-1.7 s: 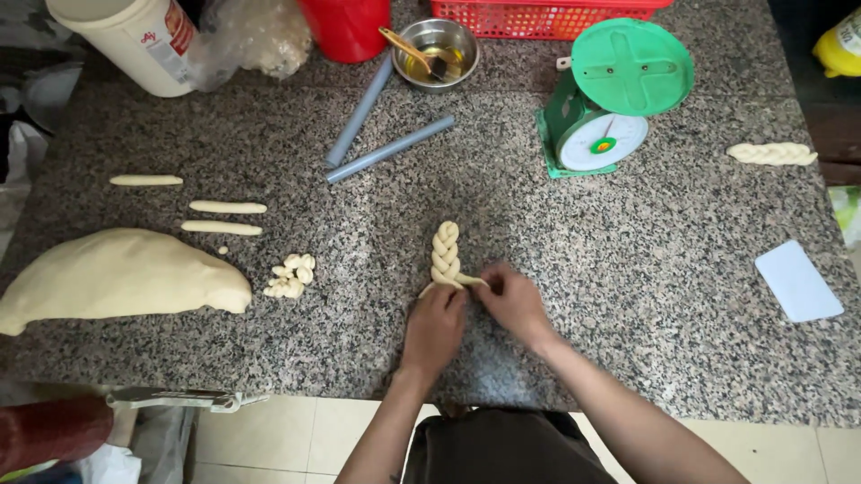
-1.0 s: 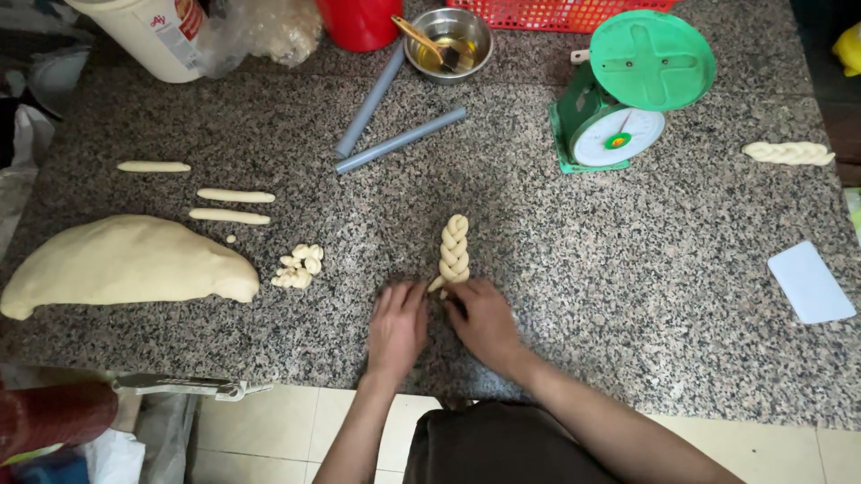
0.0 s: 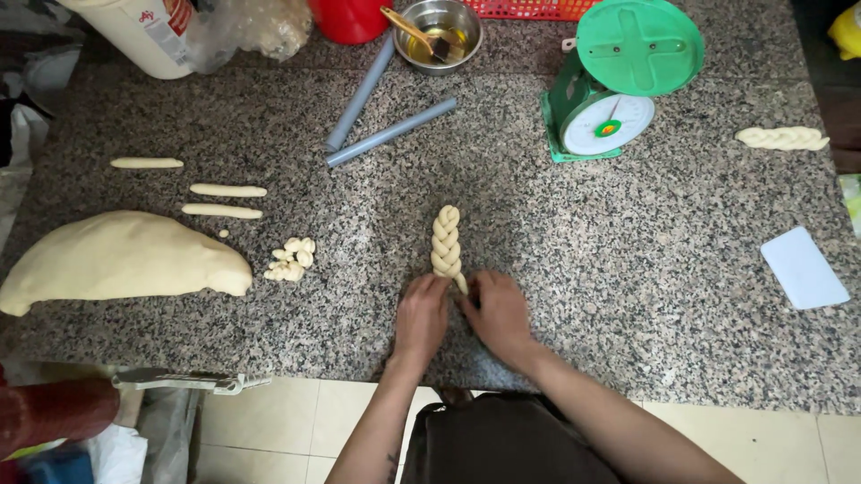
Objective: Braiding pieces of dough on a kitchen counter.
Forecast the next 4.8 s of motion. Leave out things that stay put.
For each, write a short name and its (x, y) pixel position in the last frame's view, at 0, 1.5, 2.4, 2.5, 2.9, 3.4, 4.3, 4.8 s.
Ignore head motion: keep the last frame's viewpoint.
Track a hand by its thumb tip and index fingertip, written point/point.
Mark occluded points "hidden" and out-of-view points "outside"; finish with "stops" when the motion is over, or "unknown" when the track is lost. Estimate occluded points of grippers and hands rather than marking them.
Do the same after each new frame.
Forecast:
braided dough piece: (447, 243) (446, 245) (447, 246) (446, 247) (446, 244) (447, 259) (428, 253) (461, 261)
left hand: (442, 296)/(451, 287) (446, 288)/(441, 291) (465, 314)/(454, 294) (449, 301)/(448, 291) (463, 319)/(458, 292) (456, 224)/(456, 200) (414, 231)/(419, 210) (428, 245)/(434, 231)
right hand: (461, 300)/(473, 287) (447, 288)/(467, 270) (469, 288)/(468, 273) (470, 286)/(469, 273) (469, 285)/(468, 271) (480, 284)/(479, 265) (468, 295)/(454, 273) (513, 264)/(505, 263)

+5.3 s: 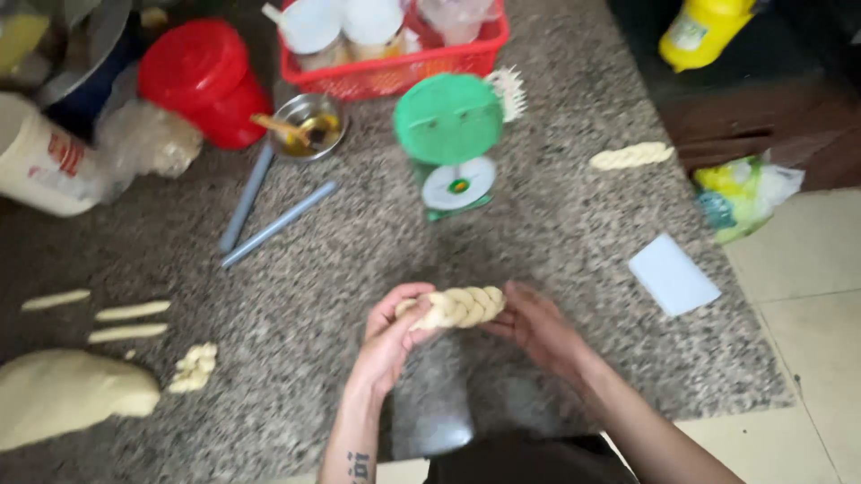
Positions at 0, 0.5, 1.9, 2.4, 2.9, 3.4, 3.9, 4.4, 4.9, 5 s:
braided dough piece: (455, 307) (613, 260) (638, 191) stops
dough strand: (132, 311) (132, 311) (132, 311) (132, 311) (132, 311) (132, 311) (132, 311) (157, 314) (206, 291) (271, 292)
left hand: (427, 300)/(429, 286) (605, 262)/(591, 240) (626, 208)/(623, 180) (596, 237)/(592, 213) (444, 313)/(438, 295) (299, 347)/(294, 327) (103, 348)/(104, 336) (123, 330)/(122, 311) (191, 295)/(211, 285) (236, 299)/(252, 283)
right hand: (504, 283)/(499, 291) (666, 236)/(650, 235) (692, 177)/(695, 165) (703, 228)/(706, 216) (651, 236)/(650, 220) (410, 303)/(415, 271) (321, 345)/(332, 289) (318, 344)/(330, 288) (341, 301)/(350, 299) (385, 286)/(393, 280)

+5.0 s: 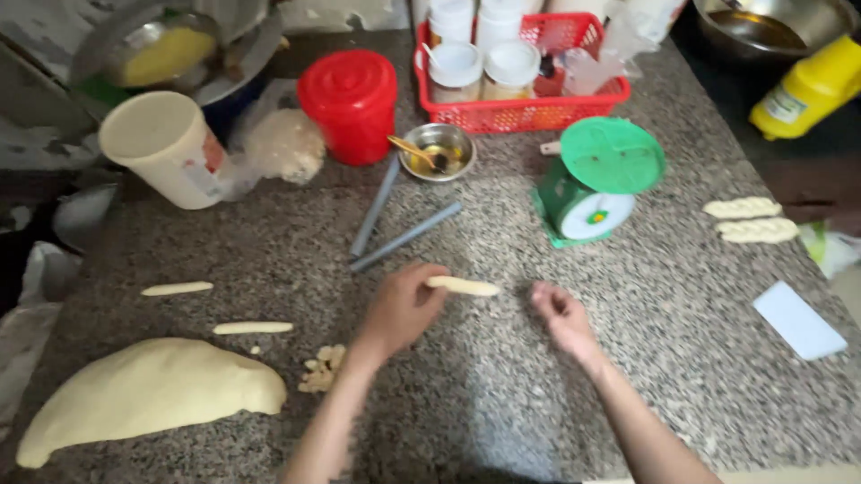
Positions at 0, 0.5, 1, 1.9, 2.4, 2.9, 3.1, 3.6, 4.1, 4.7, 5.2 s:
dough strand: (460, 285) (490, 339) (492, 387) (488, 353) (496, 386) (487, 345) (499, 391) (490, 348) (492, 348) (492, 369) (494, 376)
left hand: (443, 285)/(449, 273) (483, 290)/(476, 281) (509, 424)/(490, 379) (485, 343)/(471, 307) (493, 414)/(493, 376) (481, 334)/(478, 296) (495, 423)/(493, 384) (478, 341)/(475, 303) (490, 326)/(474, 293) (475, 378)/(463, 340) (472, 396)/(472, 358)
right hand: (532, 296)/(532, 292) (508, 298)/(511, 284) (494, 422)/(495, 376) (490, 342)/(495, 303) (510, 428)/(507, 375) (502, 328)/(486, 297) (513, 436)/(505, 388) (499, 329)/(491, 300) (497, 324)/(496, 291) (505, 373)/(503, 338) (512, 391)/(502, 352)

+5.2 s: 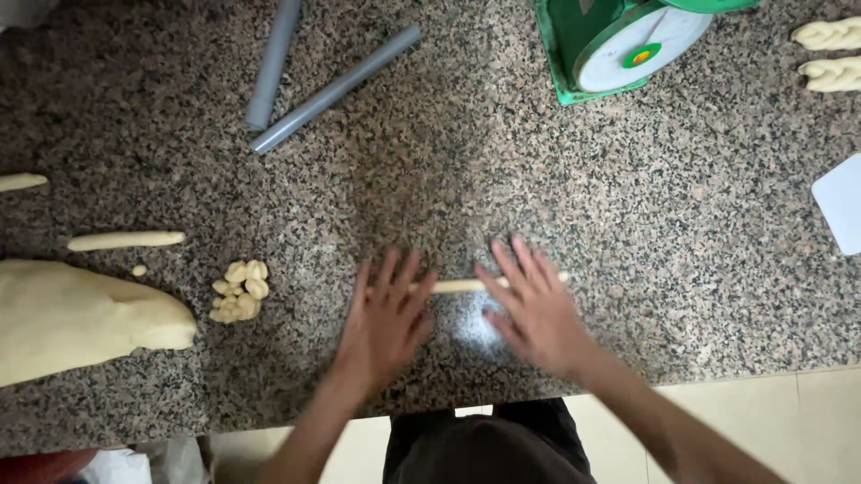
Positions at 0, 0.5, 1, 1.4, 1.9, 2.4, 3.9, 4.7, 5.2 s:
dough strand: (463, 285) (459, 227) (463, 288) (462, 261) (463, 253) (466, 307) (465, 291) (470, 285) (467, 305)
left hand: (433, 313)/(435, 266) (438, 183)/(416, 134) (442, 314)/(431, 268) (431, 256)/(427, 207) (450, 231)/(425, 184) (446, 353)/(440, 308) (436, 315)/(424, 271) (470, 301)/(457, 259) (431, 338)/(426, 295)
right hand: (484, 312)/(474, 260) (476, 183)/(485, 136) (484, 304)/(484, 257) (479, 263)/(477, 214) (473, 230)/(472, 186) (494, 346)/(489, 297) (489, 309)/(483, 260) (467, 299)/(456, 256) (500, 346)/(489, 304)

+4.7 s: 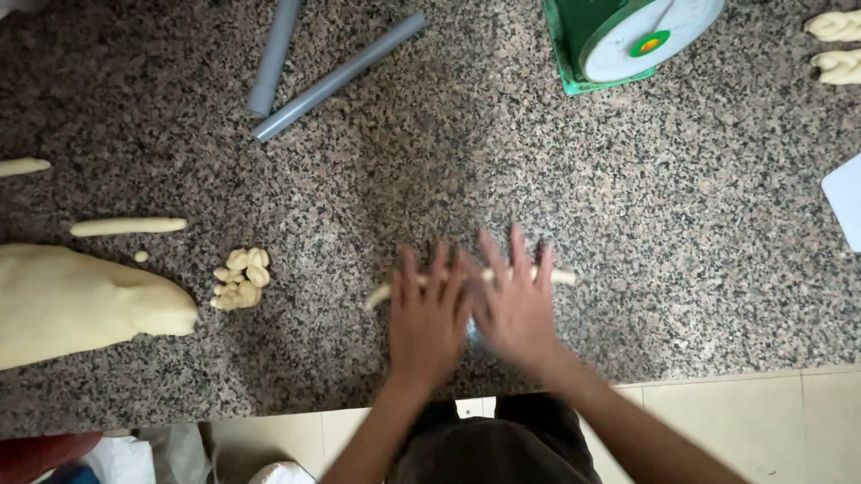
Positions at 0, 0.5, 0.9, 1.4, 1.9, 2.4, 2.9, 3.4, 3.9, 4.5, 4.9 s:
dough strand: (471, 274) (468, 295) (465, 222) (471, 290) (468, 281) (459, 225) (473, 274) (469, 297) (467, 237) (467, 222) (473, 293)
left hand: (471, 291)/(459, 248) (431, 327)/(427, 284) (421, 176)/(403, 127) (485, 335)/(470, 290) (438, 295)/(439, 252) (417, 186)/(398, 137) (469, 298)/(449, 249) (435, 339)/(419, 288) (425, 212)/(413, 166) (437, 185)/(416, 142) (443, 342)/(435, 297)
right hand: (468, 289)/(458, 246) (500, 336)/(490, 294) (504, 181)/(514, 133) (479, 328)/(467, 284) (507, 294)/(486, 250) (498, 190)/(502, 137) (466, 293)/(452, 252) (504, 335)/(493, 286) (509, 215)/(507, 165) (480, 188)/(482, 145) (509, 327)/(503, 281)

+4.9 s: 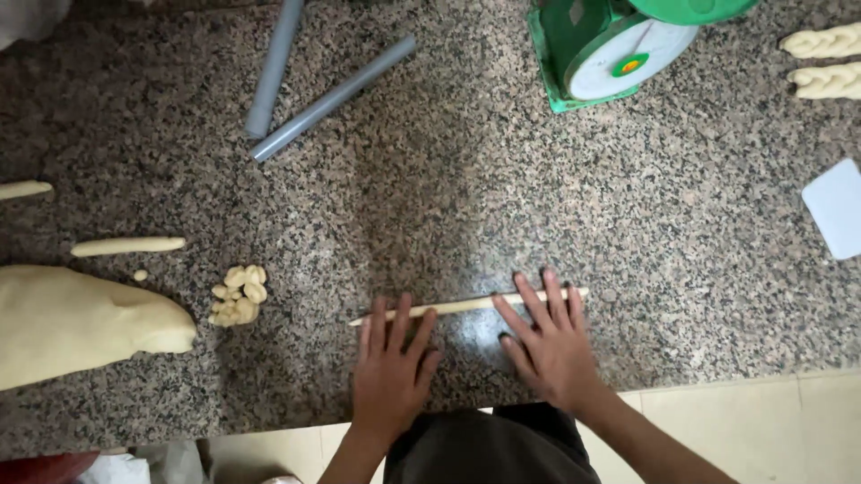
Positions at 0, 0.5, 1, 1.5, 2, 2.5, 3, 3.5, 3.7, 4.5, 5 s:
dough strand: (468, 305) (463, 269) (466, 253) (469, 306) (464, 276) (469, 288) (448, 260) (449, 221) (457, 219) (454, 245) (450, 240)
left hand: (440, 355)/(432, 310) (415, 270)/(410, 225) (455, 236)/(437, 192) (439, 343)/(432, 301) (429, 289)/(411, 244) (393, 313)/(391, 297) (415, 343)/(417, 317) (461, 315)/(452, 302) (470, 310)/(461, 294) (459, 361)/(441, 333) (445, 322)/(439, 321)
right hand: (504, 338)/(497, 293) (506, 261)/(499, 213) (471, 231)/(470, 187) (509, 331)/(500, 286) (509, 262)/(500, 217) (562, 284)/(566, 285) (507, 201)/(501, 198) (455, 137)/(447, 131) (465, 136)/(457, 127) (481, 185)/(469, 147) (432, 158)/(431, 150)

